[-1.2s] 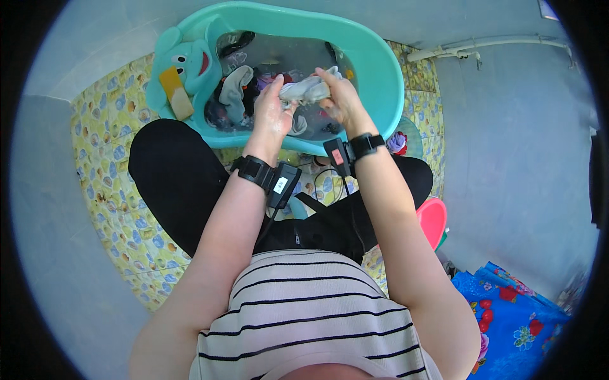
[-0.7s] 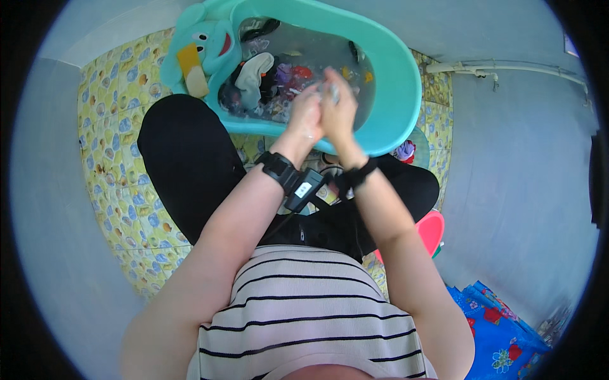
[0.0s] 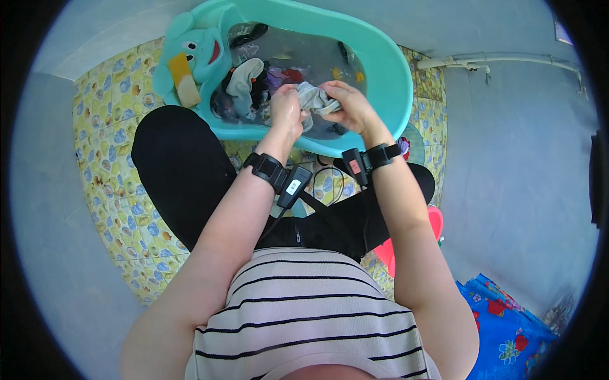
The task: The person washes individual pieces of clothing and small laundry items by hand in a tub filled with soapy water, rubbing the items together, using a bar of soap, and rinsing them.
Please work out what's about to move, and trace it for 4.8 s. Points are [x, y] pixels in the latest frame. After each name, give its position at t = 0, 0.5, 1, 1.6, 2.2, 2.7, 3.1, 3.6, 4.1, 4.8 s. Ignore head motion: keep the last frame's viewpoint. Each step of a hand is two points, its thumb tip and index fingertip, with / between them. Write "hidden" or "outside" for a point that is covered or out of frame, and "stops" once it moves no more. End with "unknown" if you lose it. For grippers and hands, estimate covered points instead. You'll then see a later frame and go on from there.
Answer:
light grey sock: [315, 99] [315, 96] [315, 93] [289, 105] [324, 97] [313, 110] [298, 109] [328, 103] [313, 104] [330, 100]
left hand: [296, 90]/[302, 87] [285, 83]/[295, 84] [301, 82]/[304, 83] [297, 94]/[302, 98] [315, 83]/[325, 82] [308, 89]/[314, 92] [301, 93]/[305, 97] [324, 87]/[330, 88] [309, 89]/[314, 90] [315, 74]/[322, 76]
right hand: [326, 86]/[321, 89] [292, 91]/[298, 96] [329, 77]/[325, 81] [294, 102]/[297, 101] [336, 65]/[331, 67] [317, 79]/[323, 77] [296, 107]/[300, 102] [335, 69]/[340, 68] [318, 79]/[322, 83] [344, 80]/[332, 80]

